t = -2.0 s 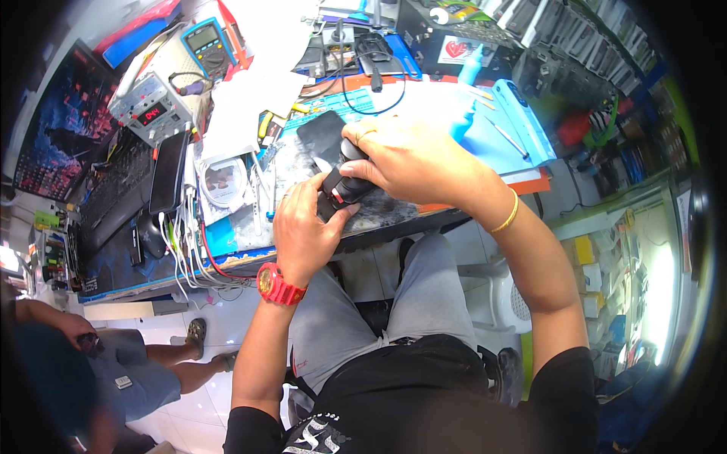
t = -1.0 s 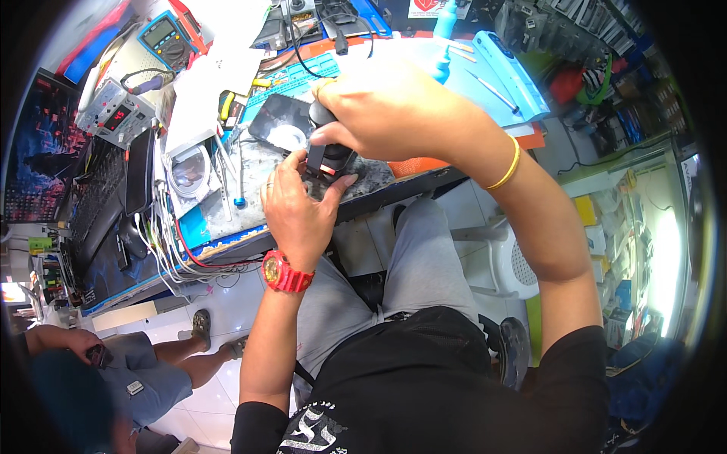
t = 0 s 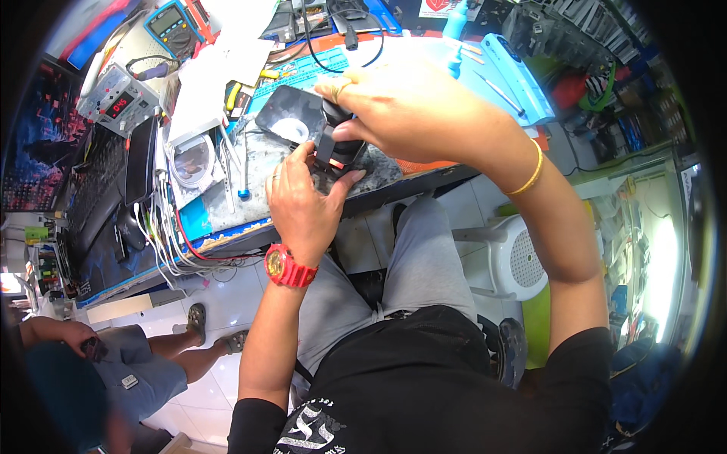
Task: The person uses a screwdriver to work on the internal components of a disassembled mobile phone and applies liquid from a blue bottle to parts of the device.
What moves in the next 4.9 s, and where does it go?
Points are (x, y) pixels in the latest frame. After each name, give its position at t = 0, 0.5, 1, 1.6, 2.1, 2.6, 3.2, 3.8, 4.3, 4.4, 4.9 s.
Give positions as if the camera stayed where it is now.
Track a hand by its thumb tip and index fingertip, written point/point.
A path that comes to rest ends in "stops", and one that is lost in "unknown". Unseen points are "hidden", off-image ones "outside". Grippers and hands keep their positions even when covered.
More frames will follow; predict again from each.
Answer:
blue squeeze bottle with needle tip: (453, 67) (453, 67) (453, 67) (436, 121) (427, 132) (425, 130) (424, 128) (423, 129) (418, 136) (417, 137) (413, 142)
right hand: (336, 129)/(351, 101) (338, 127)/(352, 100) (450, 82)/(487, 67) (446, 134)/(441, 104) (446, 140)/(431, 115) (444, 139)/(430, 113) (446, 133)/(429, 110) (447, 131)/(425, 110) (442, 139)/(419, 115) (441, 140)/(418, 117) (439, 145)/(416, 122)

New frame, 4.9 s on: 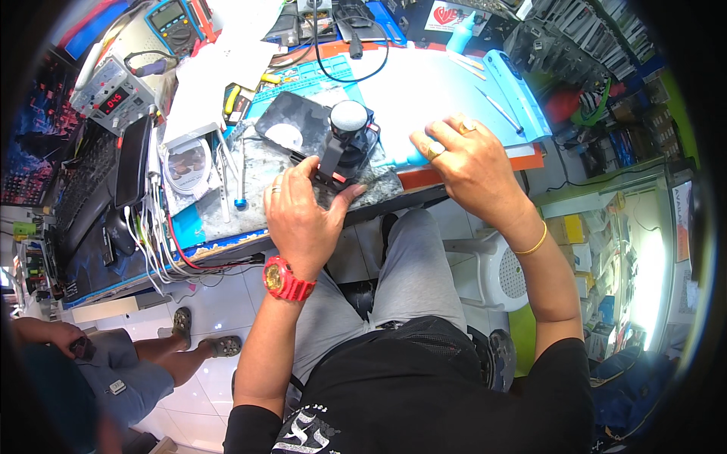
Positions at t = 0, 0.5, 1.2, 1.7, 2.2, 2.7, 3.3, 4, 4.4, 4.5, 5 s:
blue squeeze bottle with needle tip: (418, 158) (443, 107) (457, 70) (450, 71) stops
right hand: (441, 160)/(420, 136) (434, 117)/(446, 91) (433, 95)/(445, 68) (370, 130)/(346, 122) (363, 139)/(345, 121) (358, 135)/(341, 109) (341, 144)/(352, 118) (346, 144)/(357, 116) (347, 147)/(348, 107) (346, 147)/(346, 108) (341, 146)/(353, 117)

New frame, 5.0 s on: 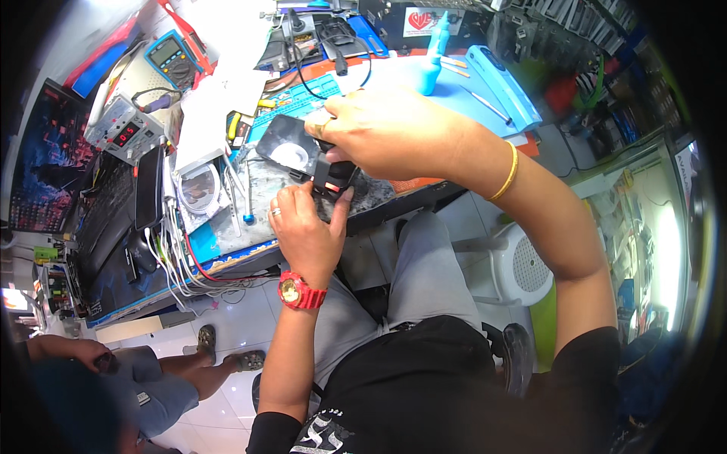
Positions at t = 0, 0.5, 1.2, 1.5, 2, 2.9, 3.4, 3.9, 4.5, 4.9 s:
right hand: (329, 161)/(337, 133) (328, 160)/(334, 129) (327, 156)/(326, 125) (326, 155)/(334, 128) (328, 160)/(338, 129) (415, 137)/(421, 139) (411, 139)/(418, 140) (411, 139)/(417, 140) (414, 137)/(421, 133) (403, 89)/(438, 60)

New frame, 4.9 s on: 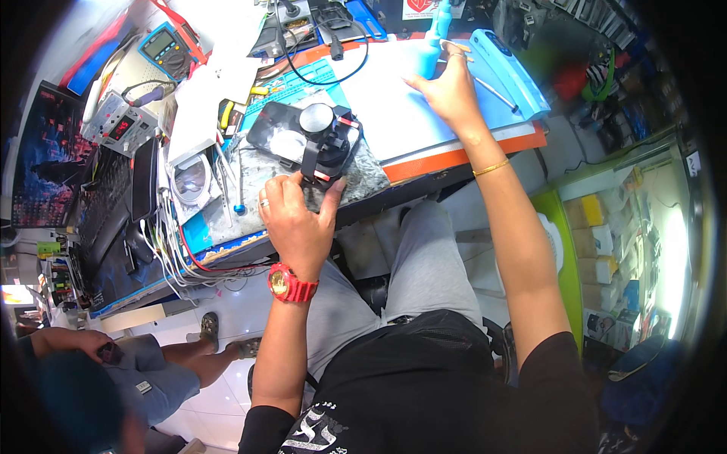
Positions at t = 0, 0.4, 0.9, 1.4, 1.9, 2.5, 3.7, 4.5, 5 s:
blue squeeze bottle with needle tip: (426, 61) (432, 64) (419, 118) (413, 117) (413, 115) (463, 83) (465, 76) (489, 70) (472, 78)
left hand: (337, 185)/(301, 178) (341, 185)/(303, 176) (343, 184)/(305, 176) (343, 183)/(305, 176) (345, 185)/(307, 175) (363, 178)/(330, 163) (355, 176)/(322, 165) stops
right hand: (405, 73)/(442, 44) (426, 75)/(430, 51) (434, 121)/(414, 100) (433, 119)/(409, 99) (429, 110)/(408, 94) (454, 90)/(461, 74) (456, 84)/(461, 71) (501, 77)/(486, 70) (486, 80)/(472, 73)

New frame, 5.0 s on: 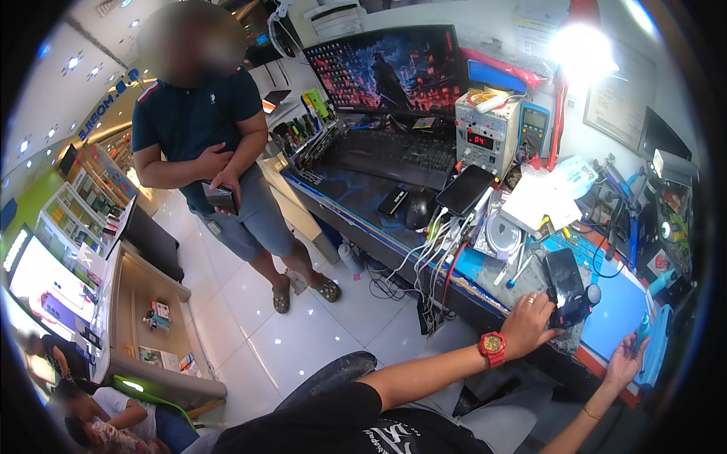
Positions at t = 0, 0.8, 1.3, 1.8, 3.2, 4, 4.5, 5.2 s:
blue squeeze bottle with needle tip: (642, 333) (613, 326) (607, 325) (607, 325) (607, 335) (608, 342) (621, 333) (619, 334)
right hand: (646, 341)/(644, 329) (617, 320)/(620, 311) (611, 315)/(616, 307) (610, 316)/(618, 308) (589, 329)/(612, 323) (604, 338)/(615, 334) (621, 326)/(627, 326) (619, 326)/(626, 325)

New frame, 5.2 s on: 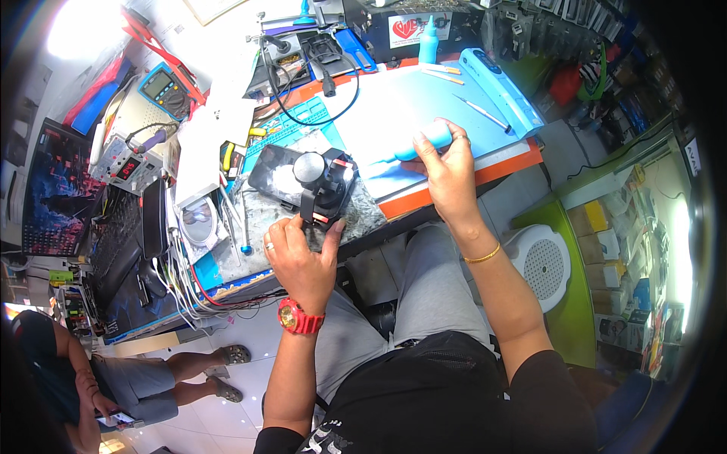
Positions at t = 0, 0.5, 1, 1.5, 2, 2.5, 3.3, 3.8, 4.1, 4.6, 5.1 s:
blue squeeze bottle with needle tip: (423, 143) (423, 144) (423, 144) (458, 119) (418, 60) (404, 47) (399, 55) stops
left hand: (340, 224)/(303, 216) (340, 225)/(304, 217) (340, 224)/(304, 216) (341, 225)/(303, 216) (342, 224)/(305, 215) (342, 221)/(307, 215) (340, 219)/(305, 213) (343, 218)/(307, 211) (342, 219)/(307, 212) (341, 220)/(303, 206) (346, 309)/(337, 306)
right hand: (416, 134)/(429, 120) (417, 137)/(430, 122) (416, 137)/(431, 120) (467, 112)/(465, 114) (403, 68)/(423, 49) (394, 60)/(415, 42) (340, 166)/(315, 155) (317, 191)/(319, 157) (318, 191)/(332, 156) (394, 121)/(396, 115) (397, 130)/(396, 123)

